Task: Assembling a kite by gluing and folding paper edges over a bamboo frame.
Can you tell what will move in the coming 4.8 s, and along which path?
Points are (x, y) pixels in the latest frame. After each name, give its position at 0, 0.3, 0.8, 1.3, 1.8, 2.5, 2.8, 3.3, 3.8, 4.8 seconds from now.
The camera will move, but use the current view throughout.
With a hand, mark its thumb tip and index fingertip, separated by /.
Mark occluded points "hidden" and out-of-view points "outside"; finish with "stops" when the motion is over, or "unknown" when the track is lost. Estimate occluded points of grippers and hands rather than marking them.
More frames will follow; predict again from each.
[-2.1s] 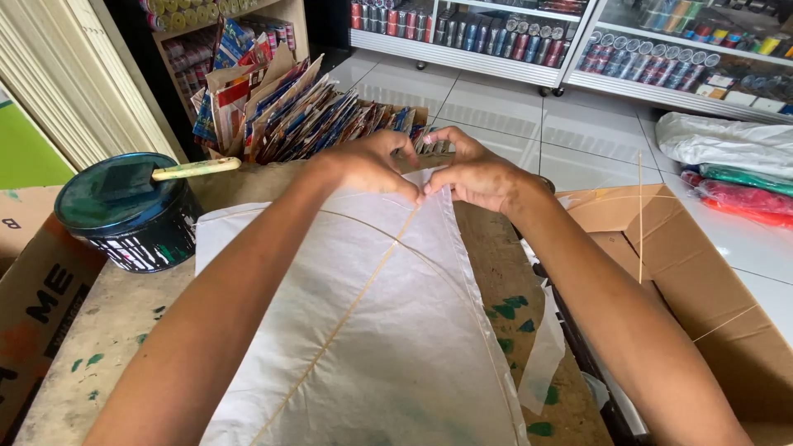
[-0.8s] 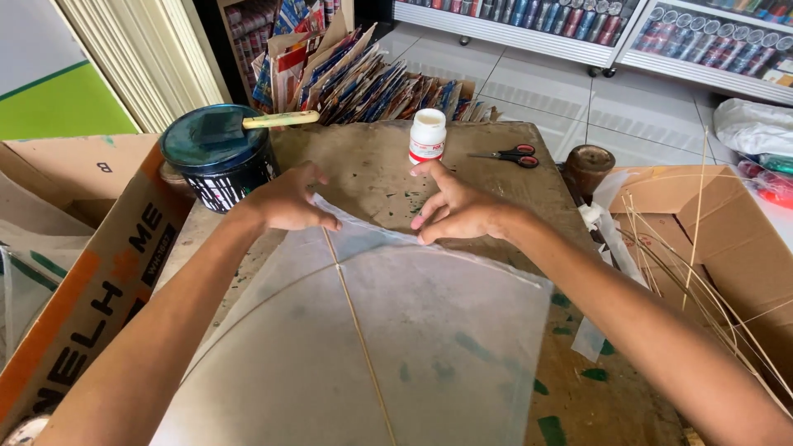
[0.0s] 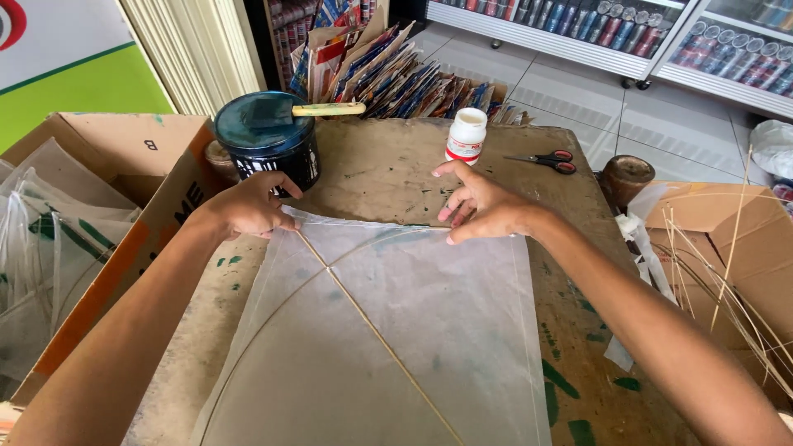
white paper kite with bamboo frame: (390, 353) (385, 350) (382, 355) (374, 348) (375, 349) (370, 349) (372, 342) (371, 336) (375, 339) (378, 341)
left hand: (300, 229)/(296, 199) (324, 221)/(320, 189) (451, 218)/(456, 224) (456, 220)/(465, 220) (464, 233)/(472, 229) (473, 228)/(485, 219) (467, 224)/(485, 214) (453, 232)/(468, 222) (454, 231)/(471, 219) (457, 233)/(453, 238)
right hand: (450, 243)/(433, 174) (455, 225)/(442, 167) (499, 233)/(493, 186) (493, 238)/(486, 191) (493, 240)/(482, 194) (490, 232)/(490, 191) (493, 233)/(493, 183) (490, 231)/(494, 189) (492, 237)/(489, 194) (505, 245)/(490, 204)

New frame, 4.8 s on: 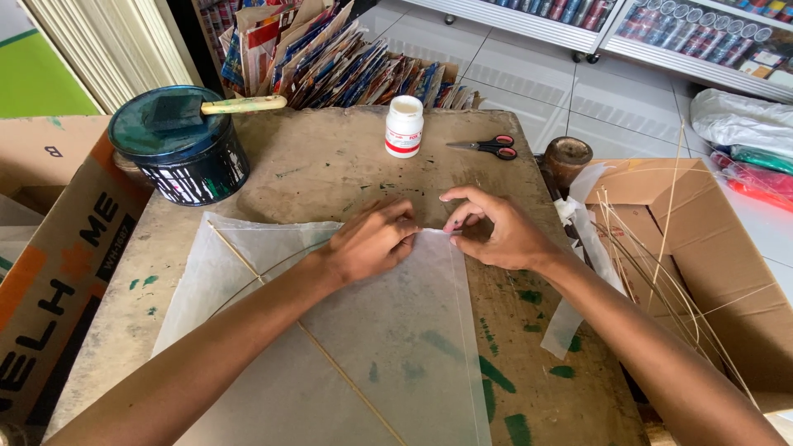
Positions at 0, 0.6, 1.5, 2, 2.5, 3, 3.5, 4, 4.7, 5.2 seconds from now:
left hand: (408, 233)/(406, 238) (407, 232)/(409, 236) (409, 228)/(416, 235) (409, 231)/(417, 237) (403, 240)/(415, 236) (388, 254)/(433, 233) (362, 235)/(378, 211) (346, 242)/(358, 231) (304, 259)/(311, 229) (279, 276)/(283, 235)
right hand: (458, 244)/(441, 201) (460, 241)/(443, 202) (463, 241)/(439, 198) (463, 243)/(435, 197) (485, 242)/(461, 190) (481, 248)/(455, 189) (418, 242)/(412, 179) (390, 244)/(376, 187) (361, 244)/(341, 190) (357, 244)/(324, 188)

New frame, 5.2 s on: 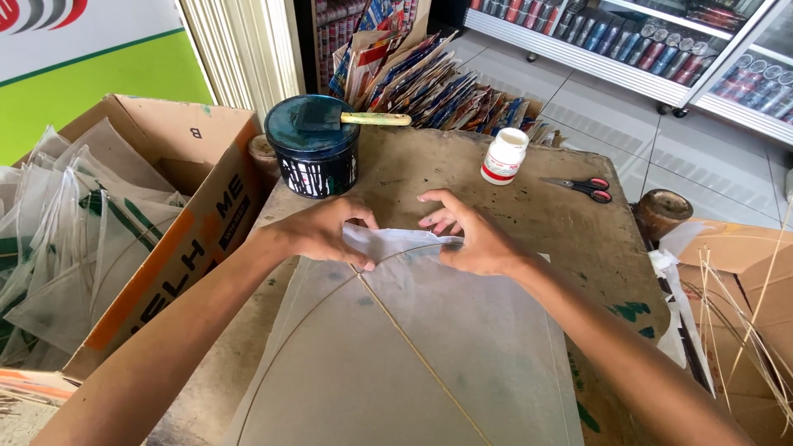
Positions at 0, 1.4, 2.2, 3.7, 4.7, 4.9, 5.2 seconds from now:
left hand: (373, 272)/(378, 236) (347, 268)/(352, 229) (335, 263)/(340, 227) (430, 254)/(445, 242) (431, 257)/(443, 246) (430, 253)/(448, 244) (432, 257)/(459, 253)
right hand: (443, 255)/(422, 200) (424, 247)/(406, 210) (455, 254)/(437, 213) (514, 270)/(500, 225) (476, 264)/(470, 214) (484, 266)/(474, 221) (486, 269)/(477, 224)

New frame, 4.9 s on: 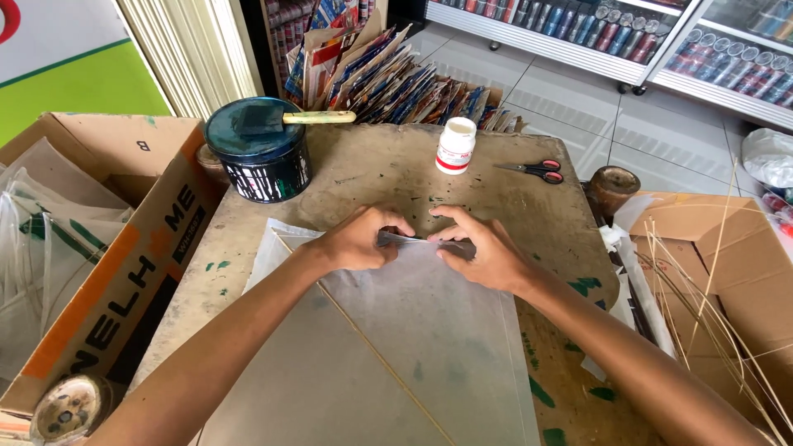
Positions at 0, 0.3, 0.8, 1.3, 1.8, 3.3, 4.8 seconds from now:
white paper kite with bamboo frame: (372, 349) (374, 349) (375, 349) (374, 352) (380, 356) (378, 366) (447, 176)
left hand: (393, 248)/(411, 238) (395, 251)/(422, 245) (396, 254)/(432, 250) (391, 252)/(416, 247) (459, 251)/(466, 253) (557, 360)/(560, 339) (503, 294)/(531, 291)
right hand: (445, 256)/(432, 213) (448, 258)/(435, 215) (451, 261)/(437, 217) (462, 253)/(438, 210) (511, 263)/(494, 222) (505, 251)/(513, 215) (531, 313)/(528, 257)

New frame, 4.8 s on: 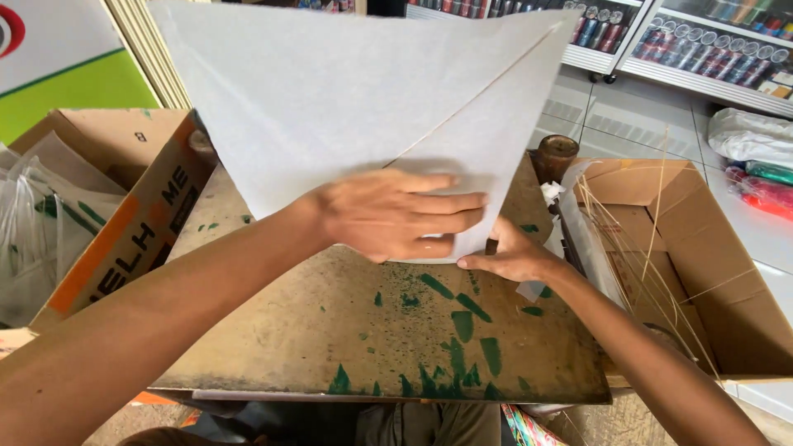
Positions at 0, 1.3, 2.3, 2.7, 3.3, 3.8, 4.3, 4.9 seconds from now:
white paper kite with bamboo frame: (384, 142) (380, 216) (383, 235) (387, 229) stops
left hand: (427, 237)/(446, 231) (335, 310)/(357, 285) (313, 345)/(339, 310) (274, 338)/(299, 302) (246, 334)/(274, 305) (245, 337)/(260, 324) (300, 350)/(317, 331) (352, 333)/(349, 326)
right hand: (471, 266)/(470, 219) (483, 276)/(513, 186) (390, 361)/(373, 305) (383, 371)/(366, 307) (311, 366)/(294, 301) (316, 360)/(300, 295) (388, 381)/(373, 303) (427, 315)/(425, 257)

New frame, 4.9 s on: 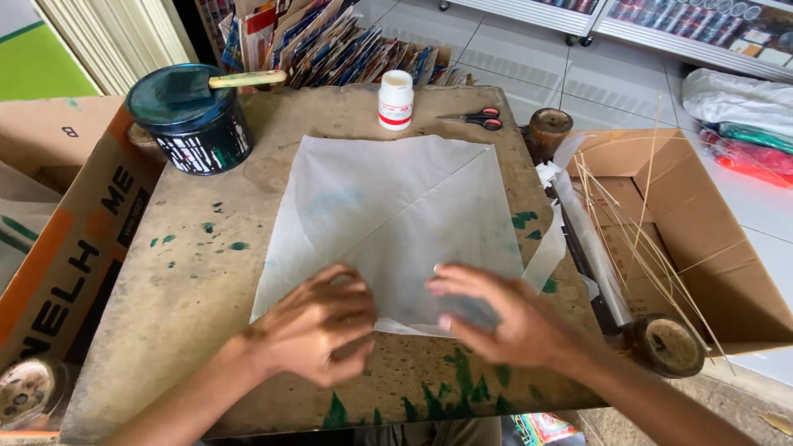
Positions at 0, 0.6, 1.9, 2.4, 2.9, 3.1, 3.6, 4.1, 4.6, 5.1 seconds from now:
white paper kite with bamboo frame: (390, 223) (401, 231) (388, 244) (414, 203) (565, 86) (612, 85) (565, 233) (356, 244) (332, 246) (352, 251)
left hand: (366, 347)/(361, 338) (428, 197)/(430, 191) (442, 181)/(439, 184) (477, 129)/(475, 112) outside outside outside (221, 86)/(207, 86) (226, 127)/(210, 109) (410, 163)/(420, 161)
right hand: (446, 321)/(442, 257) (477, 169)/(452, 134) (498, 148)/(516, 137) (548, 75)/(561, 64) outside outside outside (427, 125)/(454, 66) (437, 170)/(457, 136) (447, 165)/(469, 128)

